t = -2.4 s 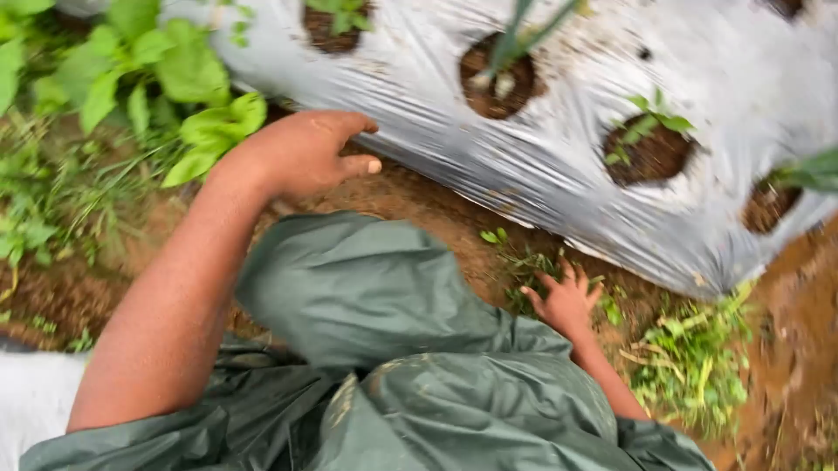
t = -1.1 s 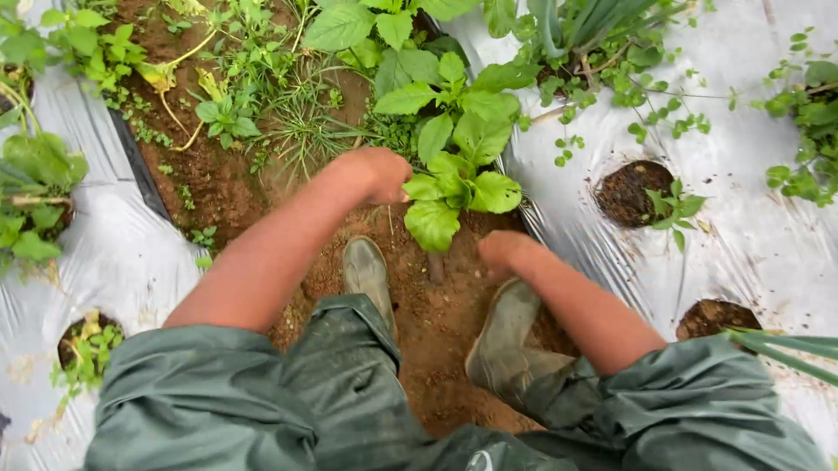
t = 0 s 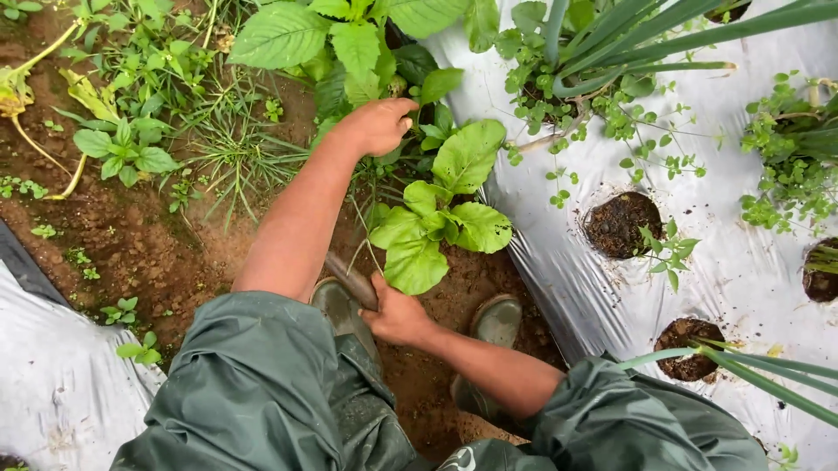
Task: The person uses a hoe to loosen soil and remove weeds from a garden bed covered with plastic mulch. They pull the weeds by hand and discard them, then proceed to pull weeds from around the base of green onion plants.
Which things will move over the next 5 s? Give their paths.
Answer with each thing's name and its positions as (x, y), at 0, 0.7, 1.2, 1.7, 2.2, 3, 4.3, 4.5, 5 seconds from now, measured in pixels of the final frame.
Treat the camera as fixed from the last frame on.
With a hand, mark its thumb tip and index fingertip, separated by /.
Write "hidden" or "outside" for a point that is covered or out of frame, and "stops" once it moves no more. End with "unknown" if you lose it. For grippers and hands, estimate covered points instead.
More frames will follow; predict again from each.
short hoe with wooden handle: (351, 280) (599, 152) (541, 143) (525, 134) (481, 136) (464, 129) (466, 162) (480, 148) (489, 143)
broad-leaved weed with grassy sprigs: (399, 115) (399, 115) (399, 115) (389, 125) (378, 131) (385, 123) (386, 119) (388, 129) (379, 123)
left hand: (407, 119)/(412, 105) (448, 144)/(449, 136) (484, 175)/(491, 180) (450, 167)/(436, 138) (427, 145)/(430, 151) (427, 151)/(427, 158) (399, 160)/(398, 165) (392, 170)/(394, 172) (428, 152)/(433, 145)
right hand: (356, 319)/(368, 278) (562, 238)/(585, 226) (527, 218)/(545, 212) (508, 208)/(526, 204) (478, 206)/(498, 200) (466, 199)/(484, 188) (477, 226)/(492, 215) (478, 218)/(497, 208) (482, 210)/(502, 203)

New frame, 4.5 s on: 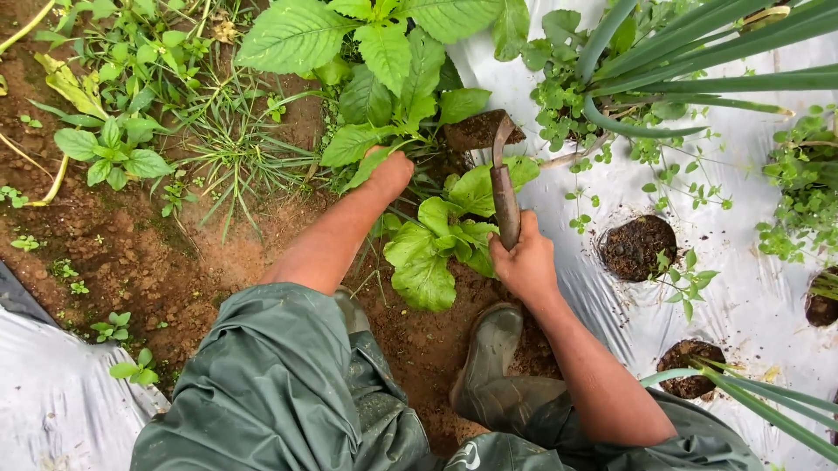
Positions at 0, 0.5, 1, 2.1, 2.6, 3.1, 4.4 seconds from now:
short hoe with wooden handle: (499, 170) (510, 167) (467, 144) (480, 169) (522, 234) (524, 226) (545, 202)
broad-leaved weed with grassy sprigs: (393, 131) (389, 132) (357, 147) (317, 121) (303, 157) stops
left hand: (395, 173)/(397, 175) (438, 162)/(443, 154) (421, 158)/(419, 162) (378, 156)/(383, 147) (456, 212)/(441, 213) (393, 173)/(394, 173) (430, 184)/(426, 177)
right hand: (490, 238)/(510, 228) (495, 230)/(515, 223) (469, 207)/(486, 200) (476, 230)/(494, 220) (509, 287)/(527, 282) (508, 276)/(526, 275) (515, 251)/(534, 254)

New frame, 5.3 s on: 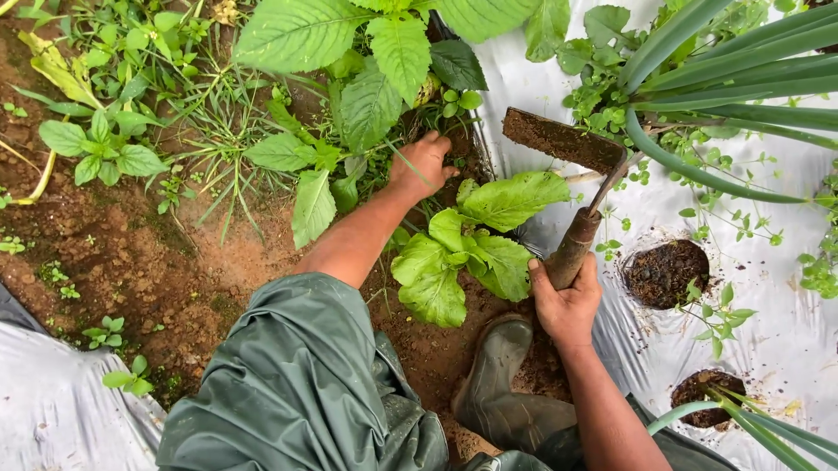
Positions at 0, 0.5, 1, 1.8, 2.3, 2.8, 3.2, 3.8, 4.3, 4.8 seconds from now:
short hoe with wooden handle: (588, 212) (580, 211) (579, 212) (556, 209) (467, 179) (443, 204) (477, 219) (496, 219) (506, 228) (507, 228)
broad-leaved weed with grassy sprigs: (308, 164) (308, 164) (308, 164) (308, 164) (265, 176) (259, 181) (276, 178) stops
left hand: (452, 175)/(446, 156) (417, 161)/(419, 147) (424, 190)/(445, 184) (386, 183)/(386, 158) (351, 178)/(341, 174) (336, 201)/(338, 173) (408, 205)/(433, 185) (425, 191)/(426, 194) (424, 216)/(435, 203) (389, 186)/(399, 186)
right hand: (540, 261)/(558, 269) (534, 261)/(552, 270) (531, 265)/(552, 272) (517, 266)/(537, 269) (417, 222)/(436, 219) (393, 228)/(404, 230) (425, 257)/(438, 258) (437, 256)/(452, 249) (447, 262)/(463, 252) (450, 266)/(465, 259)

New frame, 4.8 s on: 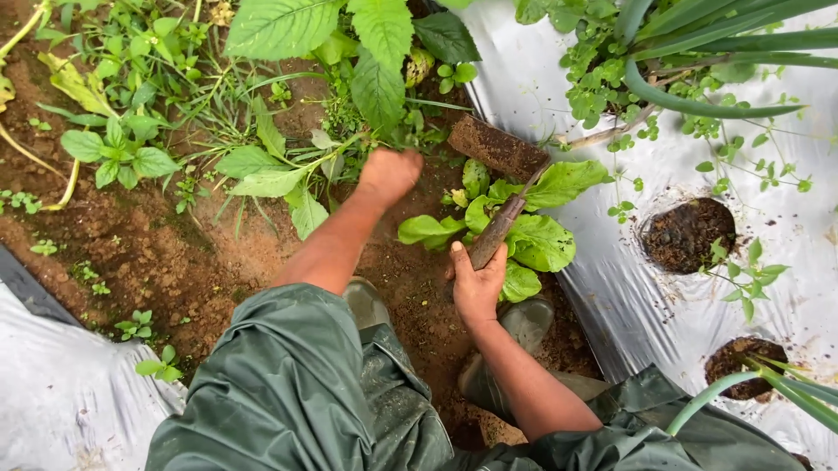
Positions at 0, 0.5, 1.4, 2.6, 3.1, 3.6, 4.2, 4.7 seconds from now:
short hoe with wooden handle: (515, 201) (513, 201) (438, 190) (439, 190) (436, 194) (438, 209) (417, 236) (428, 218)
broad-leaved weed with grassy sprigs: (284, 171) (284, 171) (262, 170) stops
left hand: (396, 172)/(406, 172) (402, 178)/(420, 164) (353, 179)/(362, 156) (342, 186)/(361, 176) (339, 187)/(353, 179) (312, 187)/(323, 185) (287, 193)/(303, 188) (271, 189)/(292, 184)
right hand: (459, 245)/(474, 237) (457, 242)/(480, 233) (398, 202)/(404, 209) (403, 212)/(412, 212) (402, 223)/(408, 224) (404, 237)/(412, 236) (394, 272)/(400, 280) (402, 252)/(419, 256)

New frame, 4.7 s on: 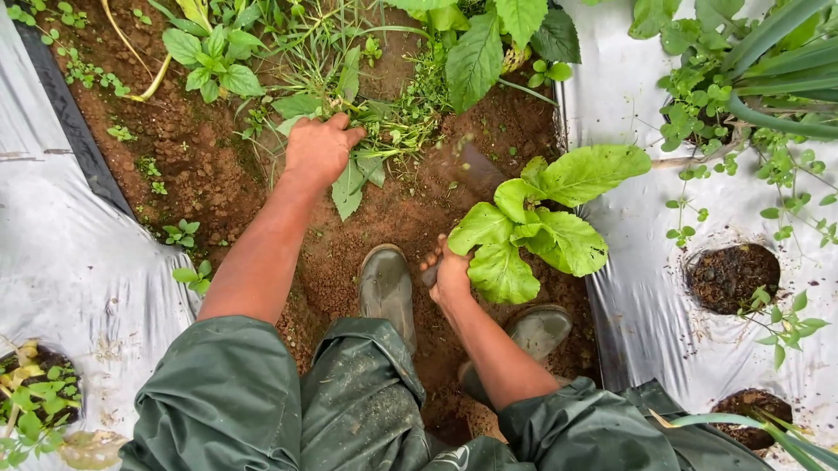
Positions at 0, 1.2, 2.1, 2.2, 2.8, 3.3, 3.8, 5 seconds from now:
short hoe with wooden handle: (474, 209) (481, 181) (467, 180) (449, 180) (494, 180) (450, 188) (455, 181) (439, 223)
broad-leaved weed with grassy sprigs: (334, 124) (318, 120) (320, 130) (316, 122) (307, 125) (303, 134) (294, 135) (286, 146)
left hand: (340, 140)/(359, 141) (361, 169)/(369, 166) (359, 191)/(367, 187) (369, 186)/(390, 172) (370, 185)/(371, 183) (348, 208)/(355, 203) (336, 217)/(341, 211) (313, 218)/(302, 139)
right hand: (442, 235)/(455, 244) (440, 194)/(439, 211) (424, 193)/(431, 197) (413, 212)/(424, 216) (446, 194)/(447, 207) (416, 215)/(419, 228) (418, 214)/(425, 219) (402, 260)/(413, 257)

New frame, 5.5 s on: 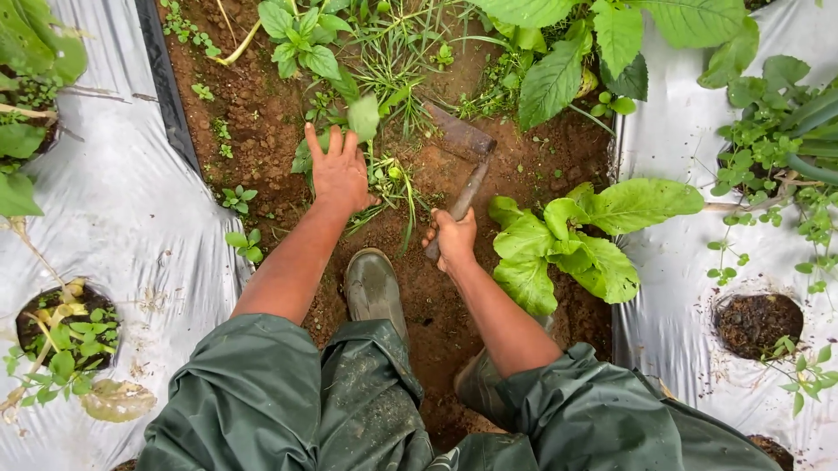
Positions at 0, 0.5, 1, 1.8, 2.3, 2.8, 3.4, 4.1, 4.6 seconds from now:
short hoe with wooden handle: (474, 179) (483, 176) (482, 190) (493, 189) (518, 207) (486, 194) (463, 197) (465, 196) (482, 201)
broad-leaved weed with grassy sprigs: (351, 137) (373, 133) (376, 126) (337, 160) (412, 187) (352, 156) (407, 169) (420, 164) (381, 181)
left hand: (371, 200)/(354, 153) (368, 204)/(380, 173) (353, 171)/(388, 143) (360, 198)/(355, 164) (413, 226)/(440, 213) (360, 196)/(336, 142) (398, 174)/(414, 152) (416, 165)/(434, 146) (386, 181)/(397, 168)
right hand: (435, 208)/(449, 204) (441, 205)/(455, 203) (439, 221)/(451, 221) (456, 249)/(476, 245) (473, 234)/(476, 247) (448, 230)/(461, 228) (430, 244)/(439, 237) (429, 240)/(446, 233) (439, 233)/(452, 231)

